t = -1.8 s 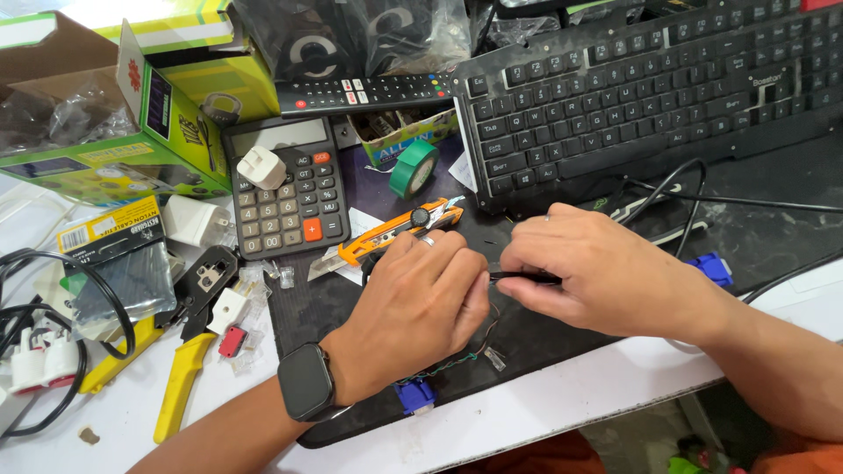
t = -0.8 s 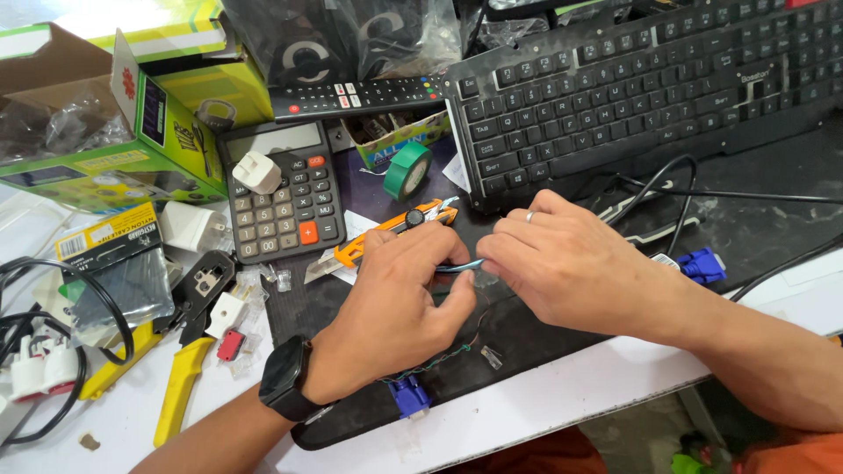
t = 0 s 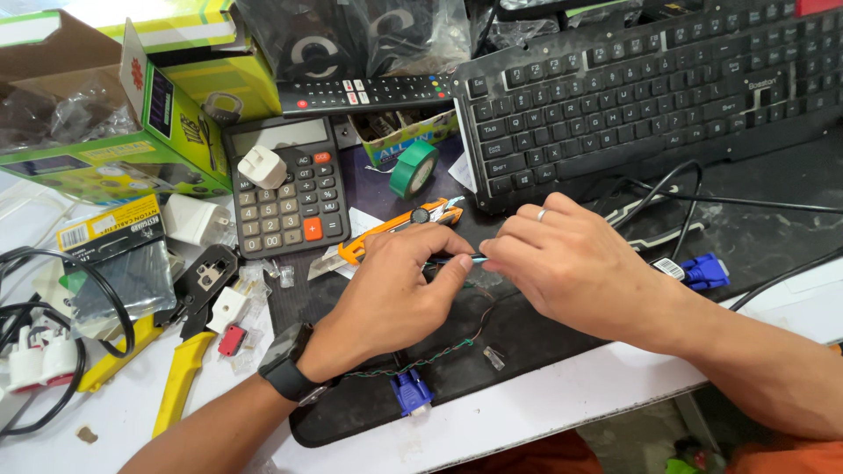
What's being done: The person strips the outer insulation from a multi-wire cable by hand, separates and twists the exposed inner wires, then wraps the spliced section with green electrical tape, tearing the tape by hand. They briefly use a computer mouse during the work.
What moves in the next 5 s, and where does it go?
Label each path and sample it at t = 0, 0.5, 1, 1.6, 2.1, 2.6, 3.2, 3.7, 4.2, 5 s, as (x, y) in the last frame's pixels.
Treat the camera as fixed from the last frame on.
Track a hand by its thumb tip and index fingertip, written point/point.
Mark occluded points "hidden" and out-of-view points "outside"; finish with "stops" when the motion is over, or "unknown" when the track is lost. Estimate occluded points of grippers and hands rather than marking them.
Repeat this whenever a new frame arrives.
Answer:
black VGA cable with blue plugs and exposed wires: (478, 259) (492, 269) (492, 276) (490, 267) (497, 266) (492, 266) (493, 276) (494, 277) (489, 282) (497, 266)
left hand: (463, 265)/(462, 264) (485, 275)/(470, 274) (481, 293)/(471, 292) (480, 273)/(465, 272) (484, 283)/(484, 270) (453, 283)/(478, 263) (485, 284)/(478, 274) (487, 293)/(485, 280) (489, 305)/(482, 283) (479, 274)/(482, 265)
right hand: (492, 271)/(495, 259) (497, 284)/(501, 267) (500, 292)/(508, 285) (499, 280)/(505, 270) (510, 282)/(515, 269) (505, 272)/(501, 264) (500, 289)/(514, 281) (506, 296)/(509, 278) (503, 290)/(520, 286) (510, 284)/(522, 273)

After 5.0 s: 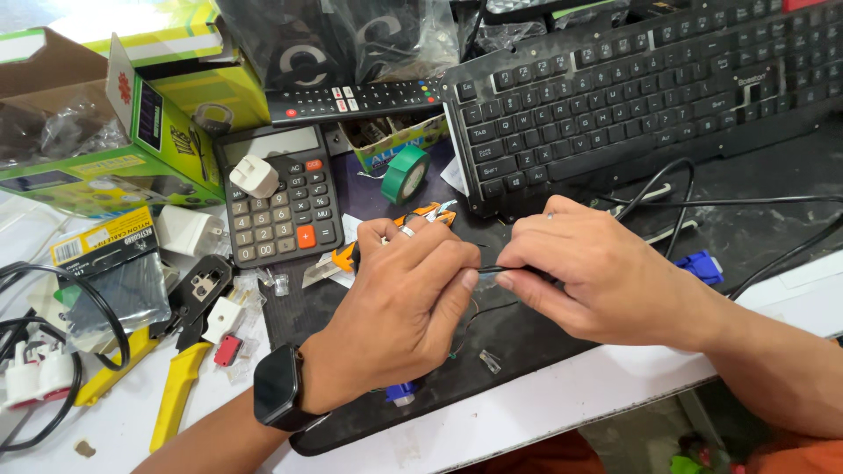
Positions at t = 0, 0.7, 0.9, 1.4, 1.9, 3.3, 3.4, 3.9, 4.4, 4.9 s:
black VGA cable with blue plugs and exposed wires: (489, 270) (493, 274) (493, 278) (492, 274) (478, 279) (476, 246) (480, 245) (478, 246) (481, 250) (472, 277)
left hand: (471, 279)/(474, 269) (472, 285)/(471, 274) (475, 289)/(474, 275) (470, 289)/(465, 289) (475, 291)/(466, 282) (449, 257)/(451, 240) (449, 256)/(451, 241) (447, 257)/(450, 234) (452, 263)/(444, 256) (459, 288)/(446, 285)
right hand: (503, 287)/(515, 277) (519, 287)/(510, 274) (518, 283)/(515, 274) (536, 286)/(510, 278) (512, 287)/(500, 272) (500, 275)/(500, 242) (506, 267)/(497, 222) (513, 253)/(502, 241) (509, 261)/(513, 248) (485, 285)/(498, 279)

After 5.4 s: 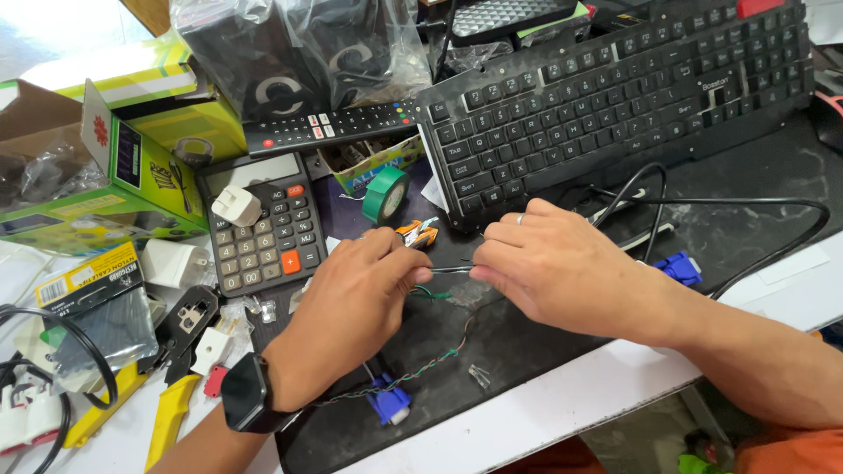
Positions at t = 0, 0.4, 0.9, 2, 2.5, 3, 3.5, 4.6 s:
black VGA cable with blue plugs and exposed wires: (452, 270) (461, 264) (487, 267) (484, 276) stops
left hand: (423, 275)/(422, 270) (430, 293)/(429, 264) (444, 284)/(446, 254) (458, 305)/(452, 247) stops
right hand: (477, 283)/(491, 275) (486, 272)/(501, 265) (512, 226)/(516, 203) (761, 96)/(756, 79) (727, 106)/(738, 91) (762, 109)/(752, 87) (787, 108)/(759, 84) (805, 101)/(775, 80)

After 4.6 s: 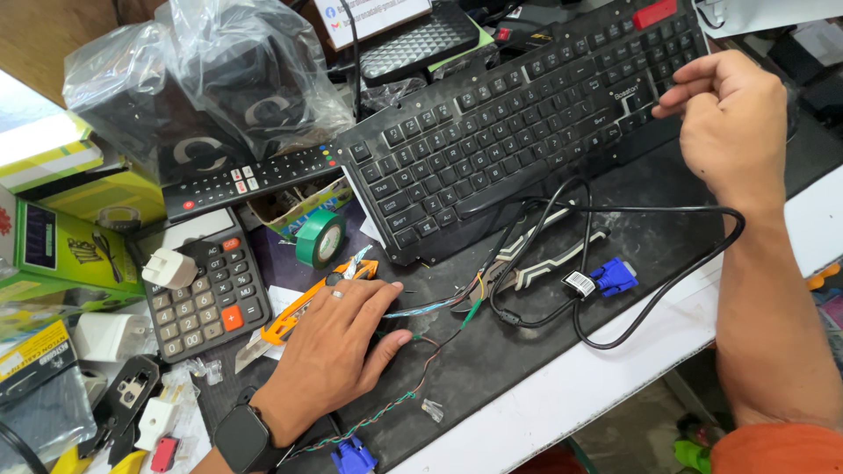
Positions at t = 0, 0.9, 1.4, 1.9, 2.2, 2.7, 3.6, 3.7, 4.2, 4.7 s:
right hand: (708, 101)/(678, 83) (684, 105)/(658, 91) (681, 106)/(656, 92) (681, 108)/(656, 94) (681, 104)/(657, 92) (685, 103)/(661, 90) (702, 93)/(670, 83) (700, 96)/(667, 85) (686, 103)/(656, 94) (677, 106)/(653, 91)

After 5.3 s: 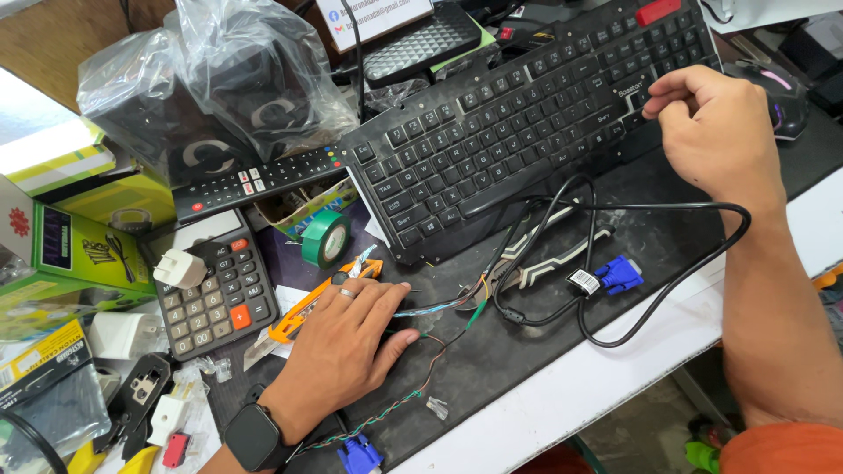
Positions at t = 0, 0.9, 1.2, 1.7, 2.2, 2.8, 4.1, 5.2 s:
black VGA cable with blue plugs and exposed wires: (431, 308) (432, 308) (427, 305) (417, 307) (392, 303) (418, 279) (425, 290) (425, 290)
green electrical tape roll: (327, 238) (327, 238) (327, 238) (327, 238) (327, 238) (327, 238) (447, 216) (449, 196)
left hand: (413, 336)/(402, 285) (415, 336)/(403, 286) (403, 327)/(395, 285) (396, 321)/(387, 306) (382, 324)/(378, 297) (318, 300)/(322, 281) (393, 269)/(373, 215) (355, 299)/(341, 294)
right hand: (678, 103)/(656, 90) (678, 92)/(662, 88) (678, 102)/(661, 94) (446, 322)/(429, 288) (428, 309)/(431, 296) (459, 278)/(460, 267) (472, 234)/(457, 193) (470, 212)/(458, 177)

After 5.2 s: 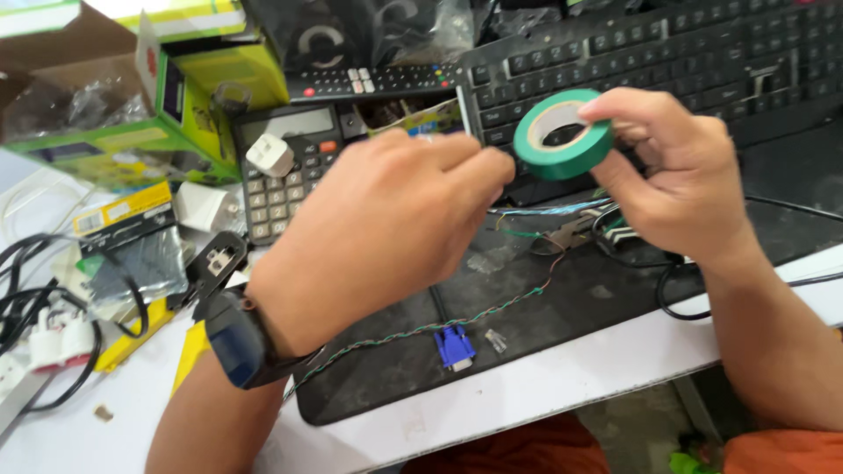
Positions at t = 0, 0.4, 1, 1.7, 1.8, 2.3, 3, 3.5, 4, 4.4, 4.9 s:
black VGA cable with blue plugs and exposed wires: (547, 211) (555, 210) (526, 185) (569, 199) (574, 198) (551, 198) (524, 209) (527, 214) (532, 198) (544, 197) (544, 208)
green electrical tape roll: (564, 134) (573, 143) (580, 156) (620, 141) (649, 129) (613, 156) (571, 180) (565, 176) (579, 159) (570, 155) (562, 155)
left hand: (477, 203)/(469, 192) (460, 219)/(470, 210) (508, 194)/(519, 159) (540, 218)/(519, 192) (543, 220)/(516, 196) (540, 214)/(519, 204) (524, 227)/(512, 191) (525, 231)/(521, 197) (540, 209)/(537, 188) (531, 196)/(527, 187) (523, 204)/(519, 201)
right hand: (588, 152)/(591, 111) (583, 150)/(586, 109) (601, 152)/(599, 102) (644, 124)/(645, 71) (663, 110)/(671, 61) (626, 144)/(634, 91) (610, 171)/(571, 116) (599, 166)/(568, 112) (600, 153)/(602, 90) (590, 151)/(594, 88) (589, 150)/(582, 91)

